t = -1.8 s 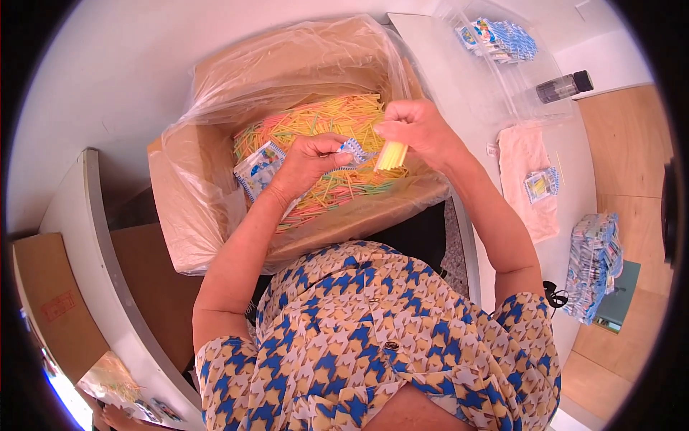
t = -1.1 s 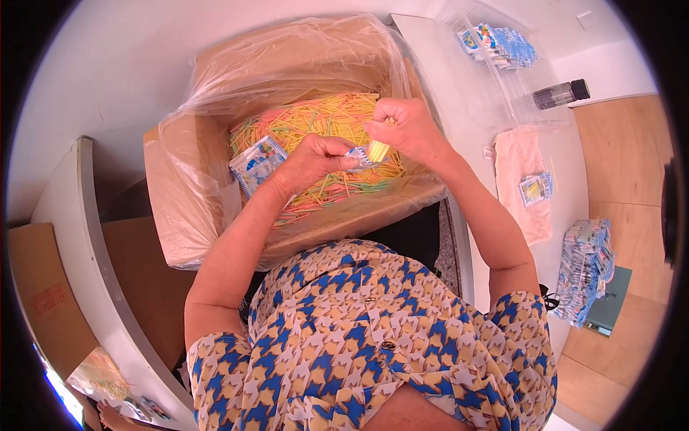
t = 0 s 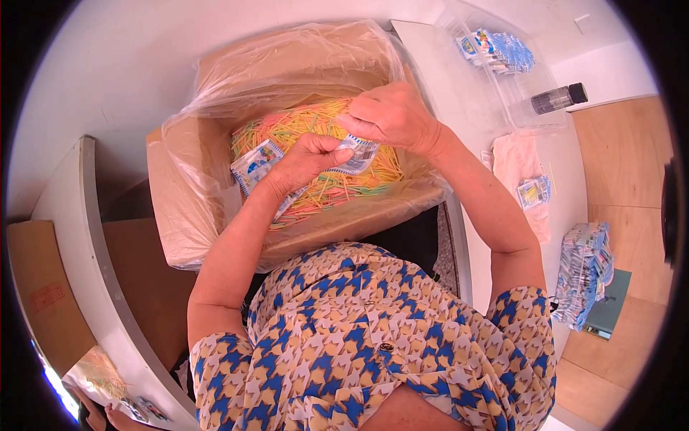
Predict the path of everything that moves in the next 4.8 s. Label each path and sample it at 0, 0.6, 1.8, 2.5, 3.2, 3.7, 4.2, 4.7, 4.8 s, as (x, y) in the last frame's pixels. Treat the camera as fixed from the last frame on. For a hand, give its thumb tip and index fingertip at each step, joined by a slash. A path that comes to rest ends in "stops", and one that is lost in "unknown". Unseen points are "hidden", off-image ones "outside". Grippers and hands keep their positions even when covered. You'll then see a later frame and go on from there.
blue and white printed packet: (354, 155) (335, 146) (526, 188) stops
blue and white printed packet: hidden hidden (254, 171) (301, 155) (283, 100) (300, 101) (323, 158) (326, 174) (325, 173)
bundle of yellow straws: hidden hidden hidden hidden hidden hidden (337, 108) (314, 140) (311, 138)
left hand: (350, 155)/(355, 159) (325, 145)/(337, 146) (260, 165)/(259, 160) (294, 148)/(295, 148) (280, 95)/(281, 94) (296, 97)/(296, 94) (313, 151)/(316, 147) (320, 166)/(321, 162) (318, 167)/(320, 161)
right hand: (344, 121)/(368, 120) (339, 140)/(344, 129) (348, 138)/(345, 125) (318, 142)/(322, 147) (356, 133)/(364, 124) (353, 138)/(352, 132) (337, 123)/(341, 125) (305, 127)/(301, 125) (304, 125)/(302, 124)

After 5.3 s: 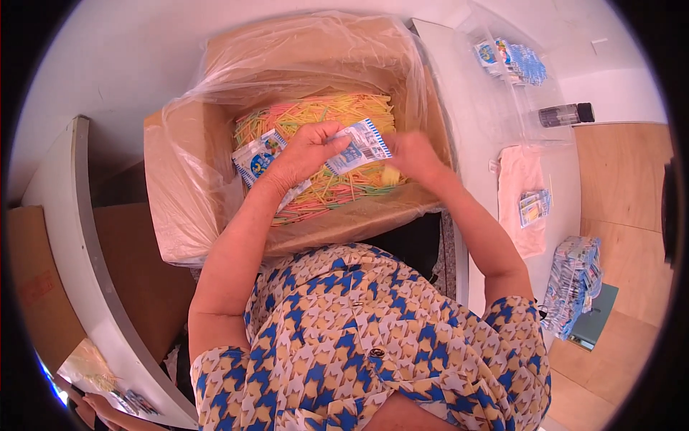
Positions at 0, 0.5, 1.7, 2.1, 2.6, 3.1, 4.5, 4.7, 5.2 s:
blue and white printed packet: (356, 147) (401, 156) (467, 151) (547, 197) (555, 198) (574, 202) stops
bundle of yellow straws: (391, 170) (431, 160) hidden hidden hidden hidden hidden hidden hidden
blue and white printed packet: hidden hidden hidden hidden (294, 163) (314, 141) (359, 96) (344, 115) (382, 135)
stack of empty printed packets: (264, 163) (264, 163) (264, 163) (286, 175) (298, 186) (298, 186) (268, 156) (255, 157) (318, 153)
left hand: (350, 146)/(355, 145) (367, 146)/(370, 141) (384, 150)/(384, 147) (307, 174)/(300, 148) (276, 155)/(275, 152) (320, 136)/(311, 127) (267, 161)/(258, 131) (252, 165)/(238, 131) (333, 131)/(327, 106)
right hand: (379, 149)/(386, 151) (423, 127)/(438, 145) (440, 145)/(444, 124) (554, 198)/(554, 190) (529, 159)/(532, 150) (330, 131)/(334, 125) (397, 100)/(398, 95) (380, 115)/(382, 109) (405, 128)/(408, 124)

